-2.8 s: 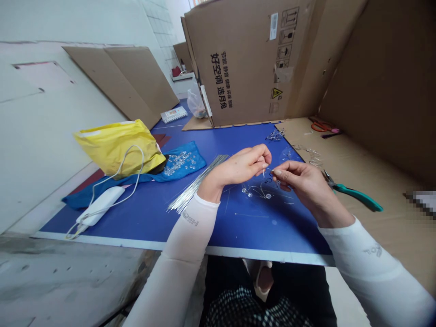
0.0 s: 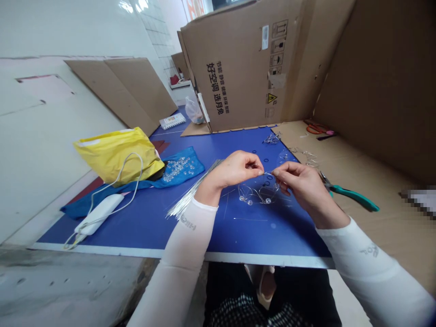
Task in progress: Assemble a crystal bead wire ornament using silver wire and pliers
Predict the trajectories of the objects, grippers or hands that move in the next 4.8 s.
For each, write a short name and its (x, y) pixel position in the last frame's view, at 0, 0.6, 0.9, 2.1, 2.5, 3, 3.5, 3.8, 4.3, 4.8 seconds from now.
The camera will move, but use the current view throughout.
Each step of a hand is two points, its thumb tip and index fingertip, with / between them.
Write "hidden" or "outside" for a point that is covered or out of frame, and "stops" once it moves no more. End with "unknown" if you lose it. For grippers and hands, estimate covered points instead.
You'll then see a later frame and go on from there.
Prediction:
silver wire ornament with crystal beads: (259, 190) (260, 188) (259, 189) (263, 192) (262, 192) (263, 195) stops
left hand: (262, 174)/(261, 175) (265, 171)/(263, 169) (264, 170)/(261, 171) (269, 172)/(264, 171) (269, 172)/(267, 172) (274, 175)/(265, 174) (278, 179)/(268, 177) (281, 179)/(268, 177) (272, 179)/(267, 178) (271, 179)/(268, 178)

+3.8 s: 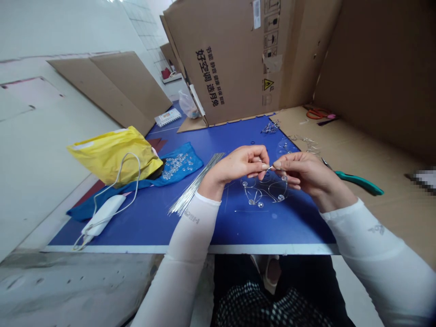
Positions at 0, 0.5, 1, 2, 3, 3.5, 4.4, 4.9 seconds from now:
silver wire ornament with crystal beads: (265, 188) (263, 187) (262, 187) (262, 184) (263, 182) (262, 183) (253, 172) (254, 168)
left hand: (279, 169)/(266, 167) (271, 169)/(265, 168) (270, 169)/(266, 169) (264, 166)/(265, 170) (266, 169)/(268, 170) (265, 167)/(266, 168) (255, 156)/(253, 156) (254, 153)/(250, 153)
right hand: (273, 165)/(279, 172) (270, 163)/(277, 170) (269, 161)/(276, 168) (275, 157)/(277, 164) (276, 157)/(275, 163) (274, 155)/(277, 161) (271, 162)/(268, 161) (272, 160)/(271, 161)

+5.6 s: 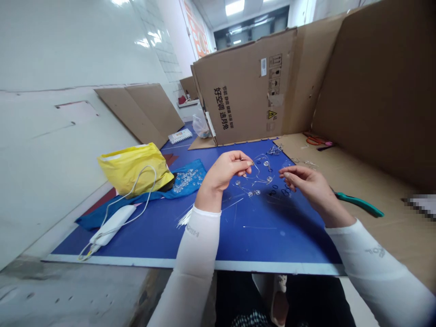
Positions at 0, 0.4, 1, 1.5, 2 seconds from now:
silver wire ornament with crystal beads: (255, 176) (250, 172) stops
left hand: (252, 164)/(251, 165) (245, 159)/(243, 160) (243, 157)/(242, 158) (242, 156)/(241, 156) (245, 158)/(244, 159)
right hand: (282, 173)/(279, 172) (290, 174)/(285, 172) (289, 176)/(285, 175) (289, 176)/(283, 176) (318, 199)/(322, 188)

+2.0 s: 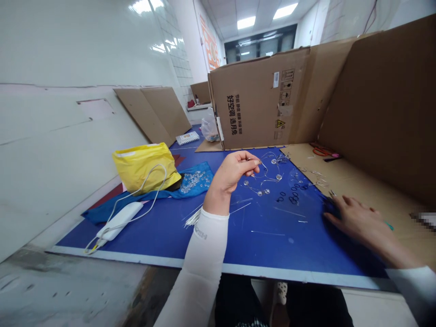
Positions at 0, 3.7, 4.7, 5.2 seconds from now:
silver wire ornament with crystal beads: (266, 175) (272, 175) (271, 171) (271, 163)
teal-handled pliers: (388, 225) hidden (386, 214) (386, 214)
left hand: (260, 163)/(259, 164) (264, 162)/(264, 162) (265, 160)/(263, 159) (255, 149)/(254, 152)

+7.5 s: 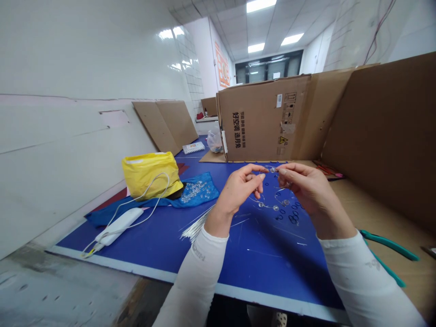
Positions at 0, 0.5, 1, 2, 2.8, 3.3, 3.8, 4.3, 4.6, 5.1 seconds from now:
right hand: (277, 170)/(276, 171) (275, 173)/(276, 178) (274, 174)/(276, 181) (279, 175)/(281, 183) (278, 176)/(283, 184) (278, 175)/(284, 183) (276, 175)/(284, 184) (276, 174)/(285, 184) (276, 173)/(281, 182) (271, 176)/(272, 175)

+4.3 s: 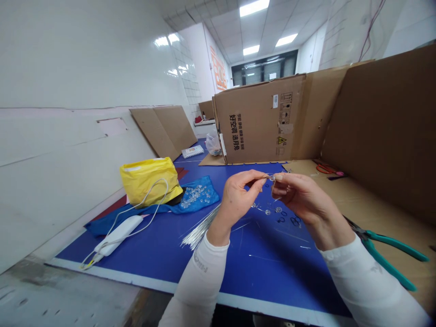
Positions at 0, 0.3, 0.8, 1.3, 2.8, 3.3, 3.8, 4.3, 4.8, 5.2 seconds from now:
silver wire ornament with crystal beads: (269, 195) (269, 194) (266, 194) (267, 196) (266, 199) (266, 199) (266, 200) (264, 204) (256, 213) (255, 214)
left hand: (265, 179)/(270, 179) (266, 178)/(268, 180) (263, 176)/(263, 178) (264, 177)/(263, 180) (258, 178)/(262, 182) (260, 178)/(264, 180) (261, 177)/(263, 175) (257, 179)/(264, 177) (250, 192)/(259, 192) (252, 193)/(259, 195)
right hand: (274, 177)/(284, 187) (274, 176)/(280, 184) (269, 178)/(270, 177) (273, 178)/(274, 182) (273, 180)/(274, 184) (269, 179)/(269, 178) (271, 181)/(271, 180) (268, 183)/(268, 184) (260, 191)/(262, 196) (258, 194)/(263, 201)

